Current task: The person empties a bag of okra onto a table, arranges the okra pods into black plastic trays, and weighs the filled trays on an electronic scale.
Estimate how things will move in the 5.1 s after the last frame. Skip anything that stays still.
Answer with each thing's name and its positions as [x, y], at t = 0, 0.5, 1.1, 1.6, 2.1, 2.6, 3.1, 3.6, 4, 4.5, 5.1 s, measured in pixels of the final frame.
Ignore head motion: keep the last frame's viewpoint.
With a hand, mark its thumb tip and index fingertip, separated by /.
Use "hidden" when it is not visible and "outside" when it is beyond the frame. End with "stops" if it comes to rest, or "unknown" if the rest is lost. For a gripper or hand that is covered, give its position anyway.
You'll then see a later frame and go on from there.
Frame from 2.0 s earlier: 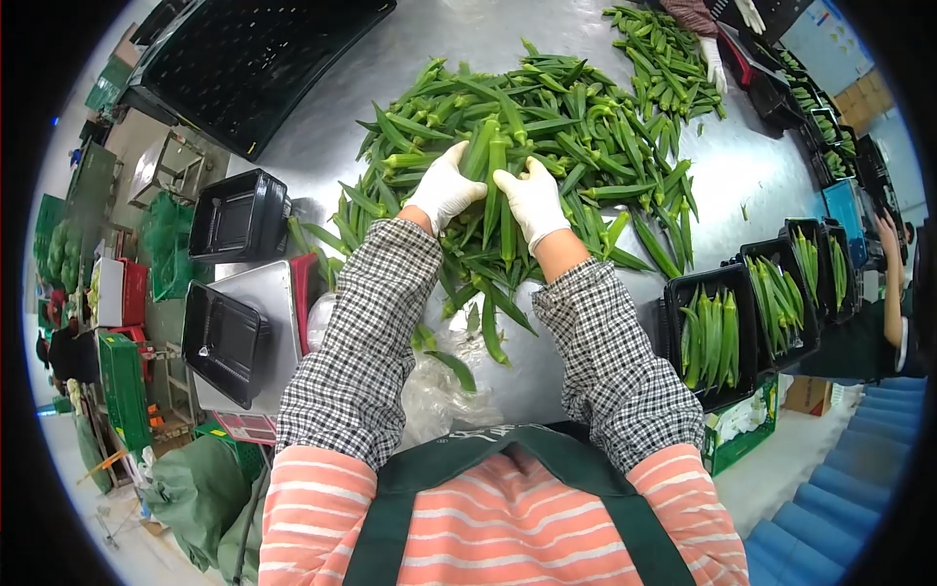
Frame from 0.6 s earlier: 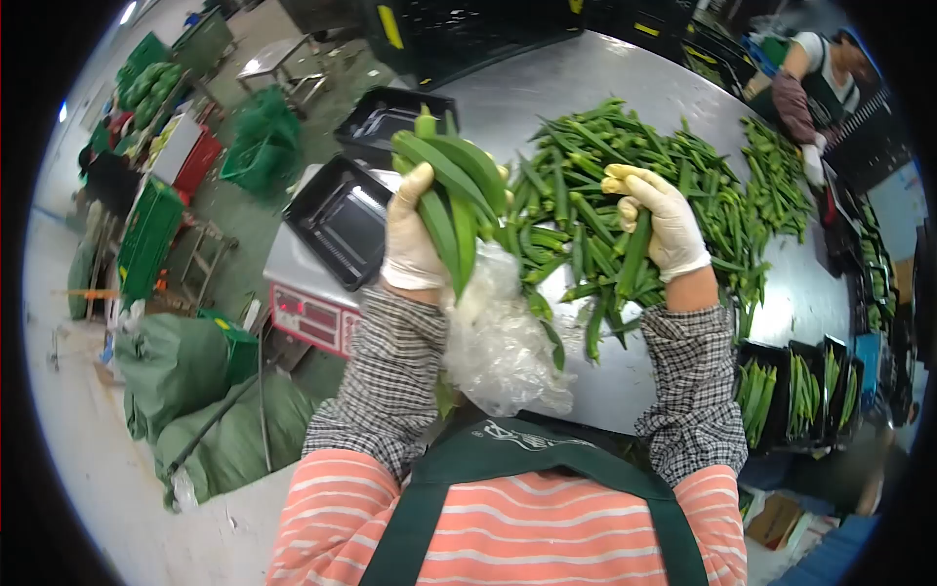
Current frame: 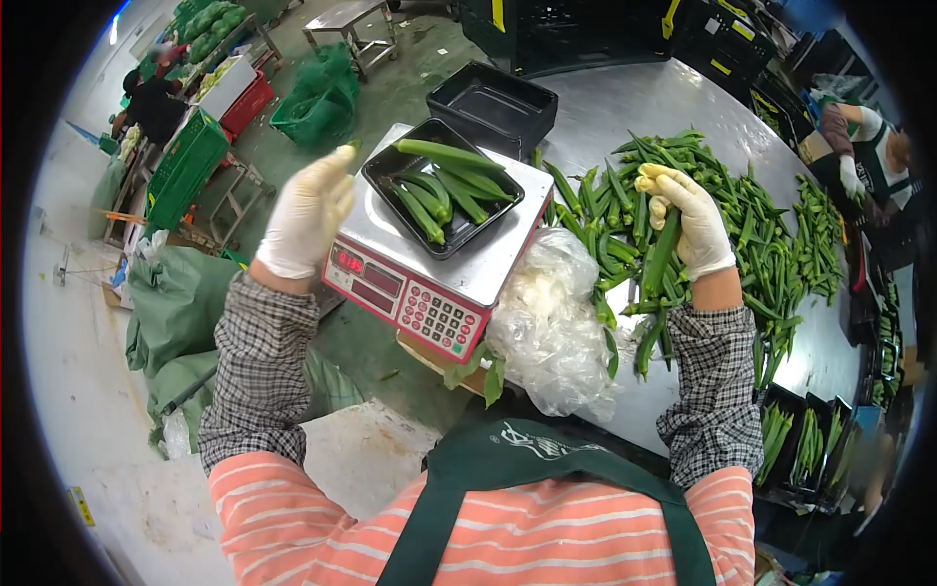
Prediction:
black plastic tray: [442, 188] [442, 188] [442, 188] [442, 196] [448, 198] [448, 198] [448, 198] [448, 198] [448, 198] [463, 205] [829, 426]
bunch of okra pods: [444, 188] [444, 188] [444, 188] [444, 188] [444, 188] [444, 188] [444, 188] [444, 188] [444, 188] [463, 212] [828, 428]
large okra pod: [662, 253] [456, 190] [449, 178] hidden hidden hidden hidden hidden hidden hidden hidden
small okra pod: hidden hidden hidden hidden hidden hidden [608, 224] [405, 213] [405, 213] hidden hidden
left hand: [337, 152]/[351, 151] [292, 196]/[311, 186] [330, 136]/[332, 126] [399, 146]/[401, 132] [333, 144]/[332, 132] [314, 157]/[312, 148] [301, 175]/[300, 166] [322, 175]/[324, 164] [317, 162]/[320, 149] [365, 140]/[371, 125] [727, 256]/[736, 238]
right hand: [663, 175]/[645, 166] [411, 137]/[415, 130] [514, 150]/[514, 142] [466, 170]/[472, 169] [640, 194]/[641, 195] [600, 246]/[613, 246] [611, 204]/[614, 212] [455, 159]/[468, 164] [526, 239]/[536, 253] [517, 248]/[514, 254] [812, 482]/[808, 481]

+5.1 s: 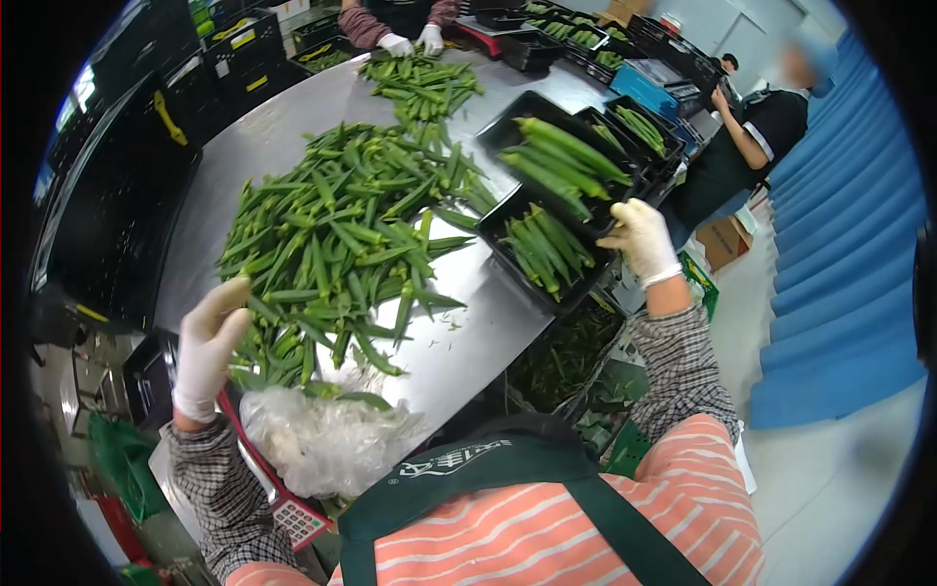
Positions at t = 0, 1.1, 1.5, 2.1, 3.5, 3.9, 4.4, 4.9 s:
black plastic tray: [561, 161] [641, 127] stops
bunch of okra pods: [561, 164] [643, 127] stops
black tray filled with okra: [545, 249] [556, 234] [568, 225] [595, 198] [580, 205] stops
black tray filled with okra: [606, 141] [573, 196] [580, 189] [613, 166] stops
thin okra pod: hidden hidden hidden hidden [422, 245] [547, 265] hidden hidden
bunch of okra pods: hidden hidden hidden hidden [339, 217] [338, 211] [321, 207] [387, 257]
left hand: [245, 317]/[245, 285] [527, 233]/[531, 239] [545, 221]/[547, 227] [580, 192]/[575, 207] [350, 248]/[359, 223] [348, 221]/[340, 209] [338, 217]/[332, 206] [395, 264]/[380, 257]
right hand: [613, 207]/[610, 212] [589, 181]/[608, 148] [595, 175]/[612, 147] [623, 156]/[634, 137] [418, 253]/[422, 247] [566, 258]/[563, 251] [445, 260]/[444, 248] [484, 224]/[485, 215]

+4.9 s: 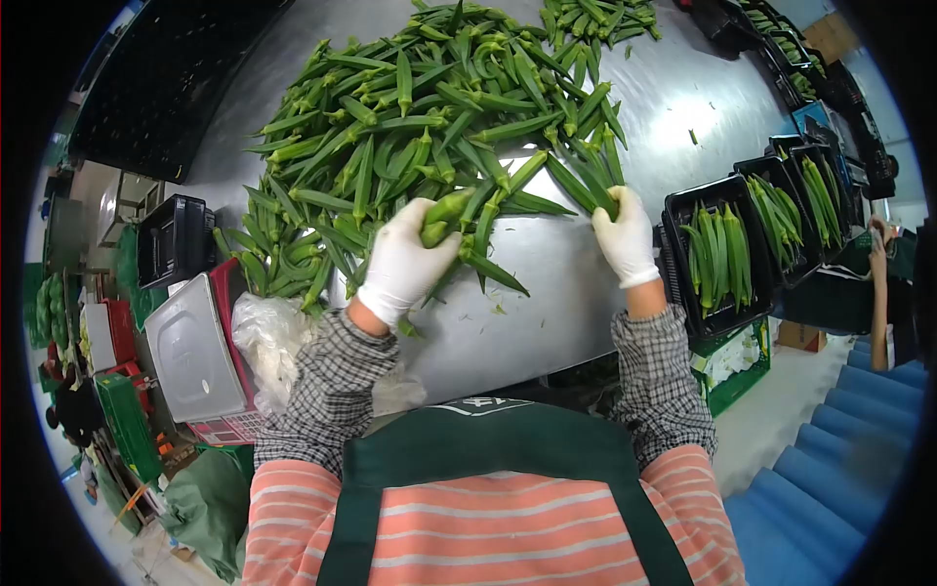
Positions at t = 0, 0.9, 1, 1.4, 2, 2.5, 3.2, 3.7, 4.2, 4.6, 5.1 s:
black plastic tray: [170, 240] [170, 240] [170, 240] [170, 240] [170, 240] [170, 240] [170, 240] [165, 248] [172, 243] [156, 258] [176, 351]
bunch of okra pods: [445, 214] [391, 176] [357, 168] [518, 343] [487, 314] [396, 281] [144, 274] [161, 259] [172, 248] [154, 260] [182, 358]
bunch of long okra pods: [583, 183] [610, 166] [607, 176] [515, 199] [581, 248] [455, 259] [138, 254] [153, 239] [168, 228] [152, 242] [175, 330]
left hand: [451, 228]/[436, 208] [420, 199]/[404, 173] [398, 191]/[383, 166] [486, 353]/[491, 325] [477, 330]/[473, 307] [377, 294]/[396, 257] [119, 276]/[125, 261] [130, 279]/[138, 272] [157, 287]/[158, 279] [138, 302]/[138, 297] [142, 422]/[127, 416]
right hand: [595, 209]/[602, 197] [603, 200]/[607, 187] [597, 212]/[597, 195] [541, 220]/[541, 191] [587, 274]/[562, 255] [434, 317]/[425, 271] [128, 290]/[132, 276] [133, 229]/[139, 219] [179, 223]/[190, 213] [191, 233]/[202, 223] [195, 271]/[204, 258]

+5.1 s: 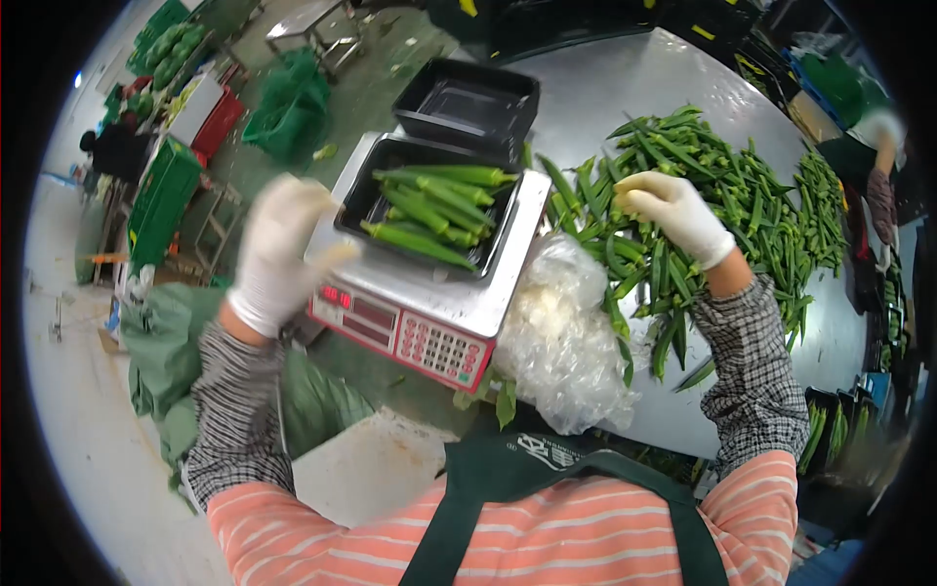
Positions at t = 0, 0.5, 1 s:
black plastic tray: [430, 205] [430, 205] [496, 239]
bunch of okra pods: [427, 217] [427, 217] [483, 254]
bunch of long okra pods: [451, 186] [451, 186] [516, 219]
left hand: [334, 236]/[326, 206] [259, 207]/[251, 199] [362, 171]/[359, 161]
right hand: [632, 196]/[622, 188] [548, 242]/[547, 237] [581, 275]/[576, 275]

